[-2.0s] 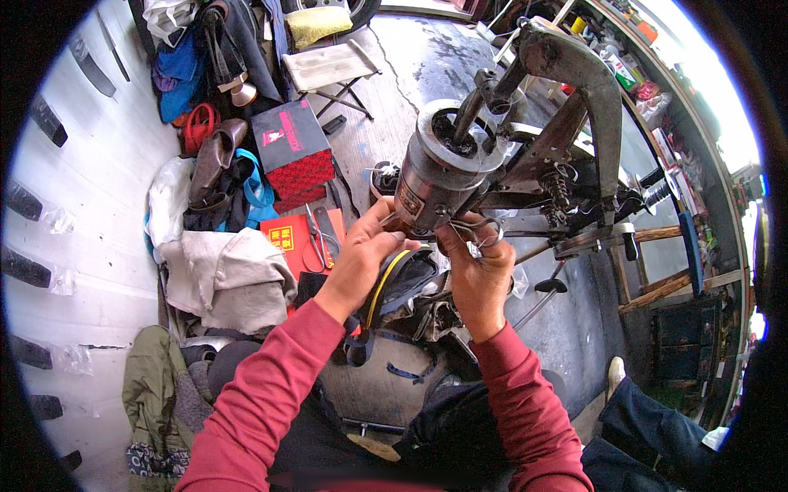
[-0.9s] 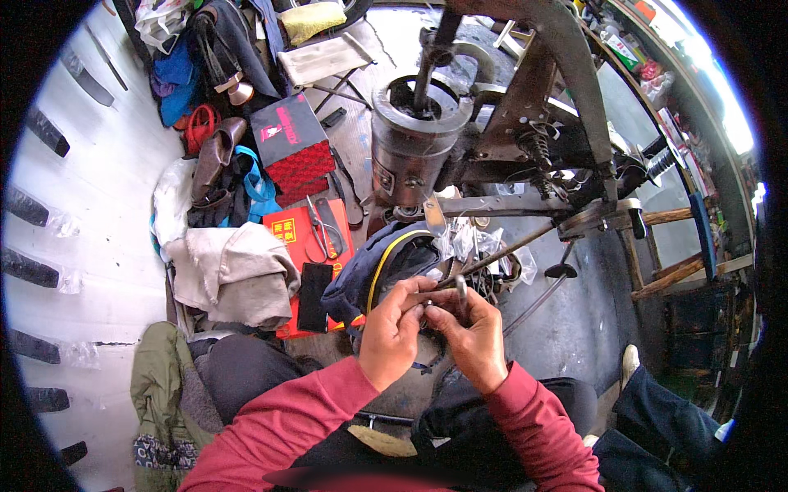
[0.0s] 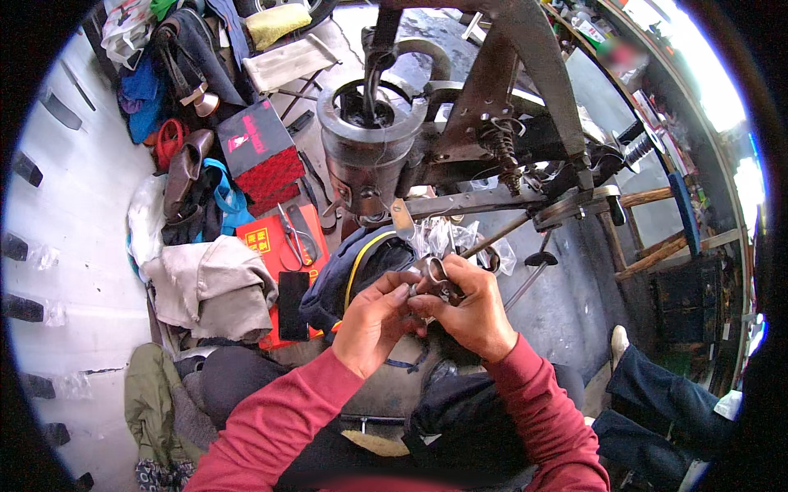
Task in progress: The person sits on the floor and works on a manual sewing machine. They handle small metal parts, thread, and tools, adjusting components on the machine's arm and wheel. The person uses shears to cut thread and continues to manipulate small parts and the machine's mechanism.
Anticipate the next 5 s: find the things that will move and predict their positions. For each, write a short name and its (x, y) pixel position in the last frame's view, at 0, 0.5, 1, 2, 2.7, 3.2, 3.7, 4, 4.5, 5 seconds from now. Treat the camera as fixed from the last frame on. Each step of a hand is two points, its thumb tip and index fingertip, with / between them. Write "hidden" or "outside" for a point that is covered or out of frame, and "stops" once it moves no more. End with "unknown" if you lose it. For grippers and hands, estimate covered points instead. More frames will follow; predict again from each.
small metal scissors: (431, 276) (454, 199) (526, 229) (470, 193) (501, 361) (512, 362) hidden hidden hidden hidden
small spool of white thread: hidden hidden hidden hidden (469, 259) (480, 280) (491, 305) (480, 319) (486, 340) (454, 342)
left hand: (400, 284)/(418, 278) (410, 297)/(427, 298) (406, 293)/(417, 293) (417, 283)/(424, 286) (471, 280)/(471, 271) (471, 264)/(464, 260) (484, 311)/(484, 308) (478, 328)/(480, 324) (484, 351)/(486, 348) (451, 356)/(449, 355)
right hand: (421, 302)/(430, 286) (446, 215)/(456, 200) (502, 225)/(507, 217) (467, 202)/(459, 187) (500, 367)/(503, 364) (477, 325)/(475, 321) (509, 297)/(479, 297) (501, 313)/(478, 316) (513, 318)/(506, 321) (510, 333)/(505, 329)

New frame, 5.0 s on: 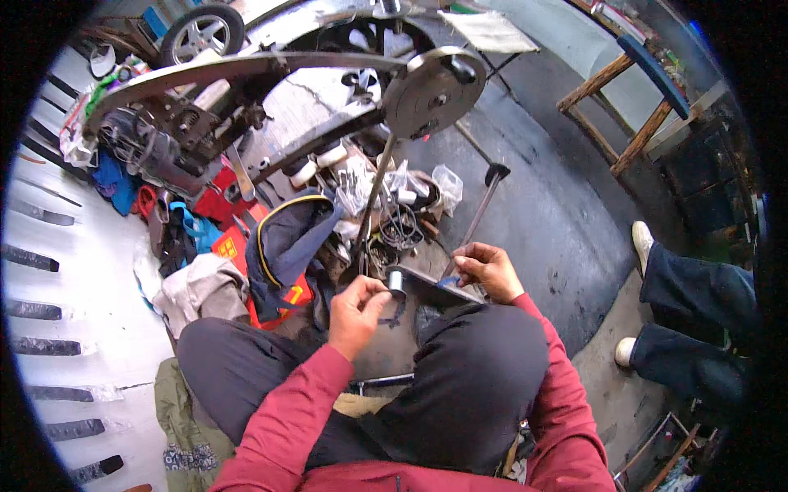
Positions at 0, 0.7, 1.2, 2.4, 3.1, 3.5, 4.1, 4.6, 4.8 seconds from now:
small spool of white thread: (395, 283) (383, 292) (377, 296) (377, 296) (377, 296) hidden hidden hidden hidden
beige cloth garment: (201, 293) (201, 293) (195, 304) (167, 338) stops
flat black rectangular piece: hidden hidden hidden hidden hidden (182, 302) (364, 209) (513, 118) (487, 104)
left hand: (385, 296)/(382, 296) (384, 290)/(373, 301) (215, 285)/(217, 261) (193, 331)/(190, 326) (221, 308)/(225, 319) (188, 314)/(197, 317) (350, 227)/(370, 253) (438, 143)/(463, 162) (426, 97)/(469, 125)
right hand: (458, 258)/(455, 257) (500, 278)/(499, 279) (501, 224)/(498, 213) (436, 268)/(430, 255) (434, 275)/(430, 262) (366, 280)/(368, 268) (389, 238)/(376, 243) (517, 112)/(517, 121) (495, 100)/(487, 106)

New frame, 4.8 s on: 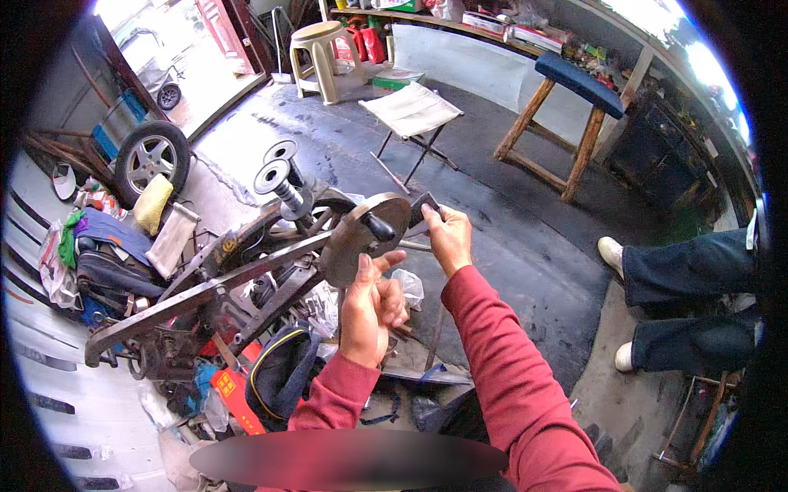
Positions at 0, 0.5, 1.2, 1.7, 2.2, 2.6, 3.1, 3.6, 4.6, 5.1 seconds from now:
flat black rectangular piece: (422, 209) (420, 209) (419, 227) (412, 229) (427, 211) (422, 219) (420, 212) (418, 209) (443, 176) (408, 191)
left hand: (358, 254)/(405, 259) (398, 207)/(424, 228) (382, 270)/(395, 284) (343, 280)/(360, 297) (404, 208)/(421, 236) (388, 263)/(403, 278) (374, 226)/(397, 251) (395, 277)/(401, 287) (347, 252)/(373, 274) (385, 215)/(408, 245)
right hand: (429, 204)/(424, 210) (424, 207)/(417, 225) (424, 210)/(410, 216) (421, 208)/(407, 215) (429, 206)/(421, 221) (427, 204)/(417, 216) (428, 201)/(420, 212) (430, 196)/(420, 204) (456, 180)/(439, 181) (424, 190)/(412, 194)

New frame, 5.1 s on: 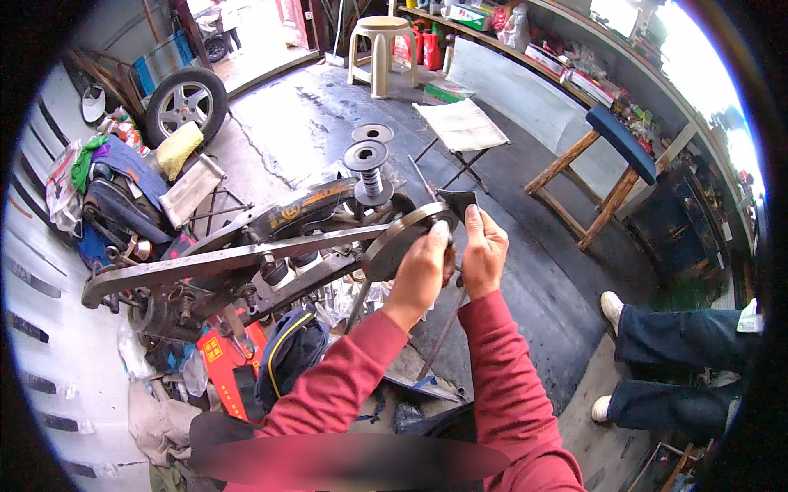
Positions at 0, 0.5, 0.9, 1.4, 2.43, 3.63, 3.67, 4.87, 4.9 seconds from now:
flat black rectangular piece: (458, 204) (466, 217) (463, 212) (461, 204) (449, 238) hidden hidden hidden hidden
left hand: (435, 222)/(448, 256) (422, 282)/(422, 281) (411, 241)/(424, 266) (465, 236)/(471, 243) (381, 278)/(400, 299) (191, 386)/(192, 383) (204, 386)/(206, 383) (356, 351)/(360, 339) (363, 362)/(370, 356)
right hand: (474, 208)/(460, 209) (475, 214)/(460, 218) (474, 211)/(460, 211) (473, 206)/(465, 210) (478, 243)/(454, 231) (330, 404)/(329, 393) (330, 402)/(329, 392) (441, 317)/(435, 312) (445, 314)/(438, 309)

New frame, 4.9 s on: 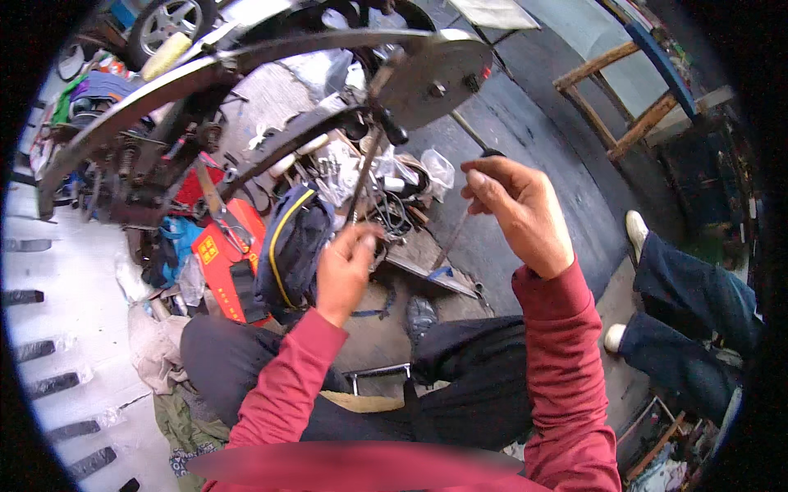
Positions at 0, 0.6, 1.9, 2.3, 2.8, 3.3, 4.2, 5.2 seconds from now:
small spool of white thread: (357, 290) (357, 290) hidden (457, 242) (448, 252) (430, 251) (398, 250) (398, 250)
left hand: (369, 242)/(378, 235) (401, 283)/(400, 284) (374, 286)/(379, 286) (242, 319)/(276, 318) (211, 286)/(232, 284) (245, 241)/(259, 242) (205, 216)/(228, 212) (340, 198)/(328, 219)
right hand: (474, 175)/(464, 172) (507, 183)/(500, 179) (392, 291)/(372, 260) (483, 202)/(460, 203) (556, 189)/(522, 185) (553, 203)/(513, 182) unknown

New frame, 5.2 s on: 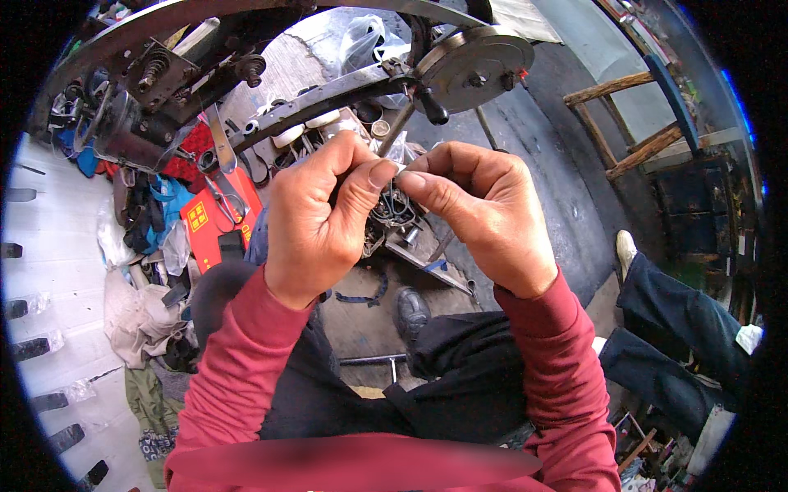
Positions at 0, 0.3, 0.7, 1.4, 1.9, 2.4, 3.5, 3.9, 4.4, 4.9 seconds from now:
tiny metal bobbin: hidden hidden hidden hidden (367, 172) (396, 149) (384, 155) (393, 162) (412, 150) (409, 123)
left hand: (386, 161)/(366, 183) (379, 171)/(360, 187) (363, 171)/(355, 179) (333, 92)/(380, 105) (311, 112)/(373, 116) (382, 166)/(379, 135) (377, 165)/(378, 143) (389, 172)/(387, 149) (402, 160)/(404, 136) (390, 132)/(398, 87)
right hand: (401, 185)/(404, 184) (389, 195)/(394, 189) (390, 191)/(392, 189) (430, 127)/(429, 131) (383, 185)/(383, 176) (409, 148)/(411, 156) (401, 161)/(403, 166) (405, 164)/(394, 164) (417, 148)/(402, 153) (428, 116)/(413, 129)

